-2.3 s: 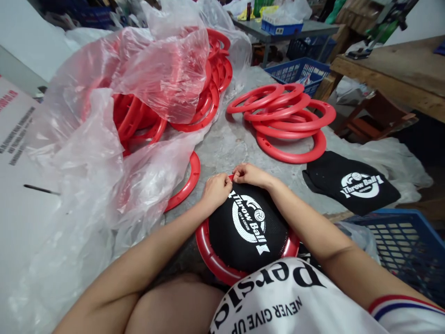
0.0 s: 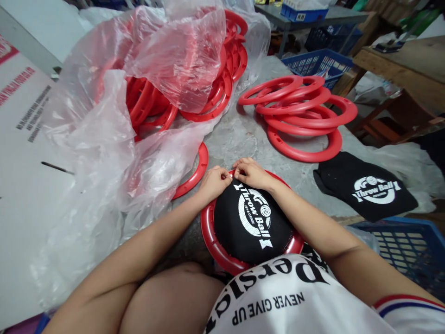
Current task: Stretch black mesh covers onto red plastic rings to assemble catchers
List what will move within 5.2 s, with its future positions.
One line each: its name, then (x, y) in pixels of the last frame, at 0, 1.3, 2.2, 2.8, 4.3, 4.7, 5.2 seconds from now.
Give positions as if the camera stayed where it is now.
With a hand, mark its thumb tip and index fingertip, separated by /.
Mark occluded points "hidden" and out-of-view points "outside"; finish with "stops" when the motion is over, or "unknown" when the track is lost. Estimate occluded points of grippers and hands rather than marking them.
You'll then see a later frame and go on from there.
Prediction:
red ring with black mesh cover: (252, 223) (259, 209) (246, 218) stops
left hand: (229, 178)/(230, 181) (220, 170)/(221, 169) (237, 182)/(236, 181) (239, 174)/(238, 177) (236, 171)/(237, 173) (237, 172)/(238, 173) (239, 175)/(236, 177)
right hand: (236, 176)/(237, 178) (247, 169)/(241, 166) (266, 181)/(264, 175) (246, 168)/(245, 170) (247, 170)/(248, 172) (247, 171)/(248, 173) (248, 171)/(244, 170)

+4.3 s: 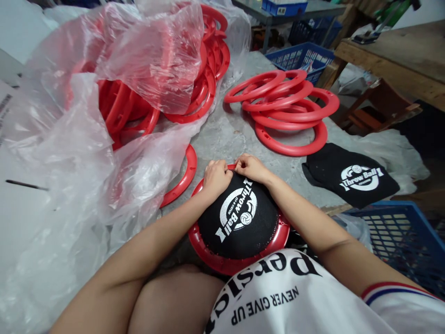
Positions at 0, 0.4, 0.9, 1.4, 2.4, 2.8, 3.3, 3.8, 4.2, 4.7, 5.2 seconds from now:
left hand: (226, 171)/(227, 173) (227, 172)/(228, 173) (229, 175)/(226, 177) (221, 175)/(222, 178) (220, 172)/(221, 176) (219, 171)/(220, 175) (208, 178)/(213, 181) (207, 180)/(217, 181) (216, 181)/(215, 181) (212, 179)/(212, 181) (212, 178)/(212, 180)
right hand: (237, 169)/(239, 171) (238, 170)/(239, 172) (238, 170)/(234, 169) (236, 169)/(231, 169) (229, 171)/(229, 173) (229, 170)/(229, 173) (230, 169)/(226, 168) (222, 178)/(221, 178) (220, 176)/(221, 176) (220, 175)/(221, 175) (221, 172)/(222, 175)

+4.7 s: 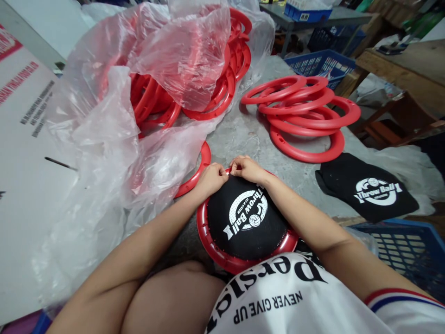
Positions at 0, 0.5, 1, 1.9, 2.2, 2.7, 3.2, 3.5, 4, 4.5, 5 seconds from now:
red ring with black mesh cover: (248, 220) (247, 220) (249, 220) (250, 218) (249, 218) (249, 218) (250, 218) (250, 217) (261, 209) (266, 200) (265, 204)
left hand: (225, 176)/(225, 178) (224, 175)/(224, 178) (221, 171)/(223, 169) (218, 182)/(220, 186) (220, 181)/(220, 184) (217, 181)/(218, 185) (217, 179)/(217, 184) (218, 175)/(218, 178) (214, 171)/(218, 171) (210, 181)/(214, 170) (202, 178)/(209, 170)
right hand: (232, 173)/(233, 174) (233, 171)/(233, 173) (234, 170)/(231, 168) (224, 178)/(225, 180) (223, 178)/(225, 180) (223, 177)/(225, 179) (223, 174)/(224, 177) (224, 171)/(222, 173) (231, 170)/(226, 173) (230, 172)/(224, 174) (248, 167)/(242, 167)

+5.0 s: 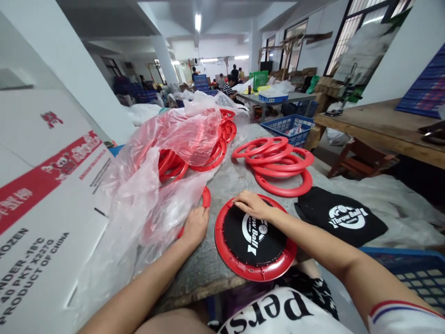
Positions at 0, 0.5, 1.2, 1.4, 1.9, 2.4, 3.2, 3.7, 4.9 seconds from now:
red ring with black mesh cover: (255, 236) (257, 235) (263, 235) (263, 235) (263, 235) (263, 235) (261, 234) (261, 227) (251, 244)
red plastic ring: (195, 208) (209, 203) (239, 193) (257, 191) (284, 176) (263, 230) (261, 235) (262, 228) (251, 237)
right hand: (235, 204)/(232, 205) (271, 194)/(267, 195) (280, 194)/(274, 190) (287, 197)/(285, 192) (290, 208)/(296, 209) (301, 218)/(295, 210) (293, 224)/(295, 218) (293, 216)/(294, 204) (286, 247)/(267, 226)

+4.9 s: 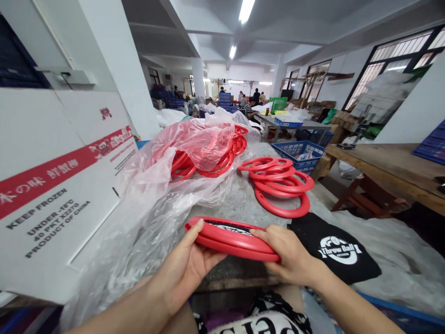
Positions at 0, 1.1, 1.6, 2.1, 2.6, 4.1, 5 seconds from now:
red ring with black mesh cover: (233, 242) (246, 244) (244, 255) (255, 249) (230, 224) (241, 215) (242, 224)
red plastic ring: (233, 234) (242, 232) (237, 228) (243, 237) (226, 225) (251, 231) (244, 245)
left hand: (206, 220)/(217, 225) (250, 239)/(250, 227) (233, 227)/(238, 220) (254, 259)/(253, 220) (238, 235)/(249, 211) (250, 251)/(238, 220) (246, 285)/(242, 221)
right hand: (265, 255)/(250, 232) (284, 226)/(270, 204) (279, 227)/(281, 207) (263, 202)/(264, 183) (238, 205)/(226, 183) (267, 231)/(269, 224) (270, 237)/(271, 226)

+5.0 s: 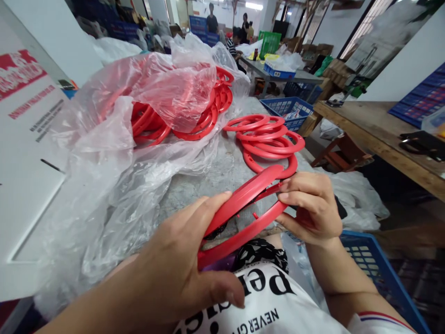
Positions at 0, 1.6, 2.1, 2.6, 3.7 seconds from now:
red ring with black mesh cover: (240, 202) (252, 228) (254, 234) (252, 233) (250, 233)
red plastic ring: (243, 228) (255, 244) (257, 249) (255, 247) (253, 247)
left hand: (256, 292)/(238, 196) (233, 264)/(245, 223) (233, 268)/(247, 230) (232, 275)/(243, 224) (229, 269)/(245, 228)
right hand: (274, 212)/(279, 202) (281, 220)/(290, 214) (284, 212)/(289, 205) unknown

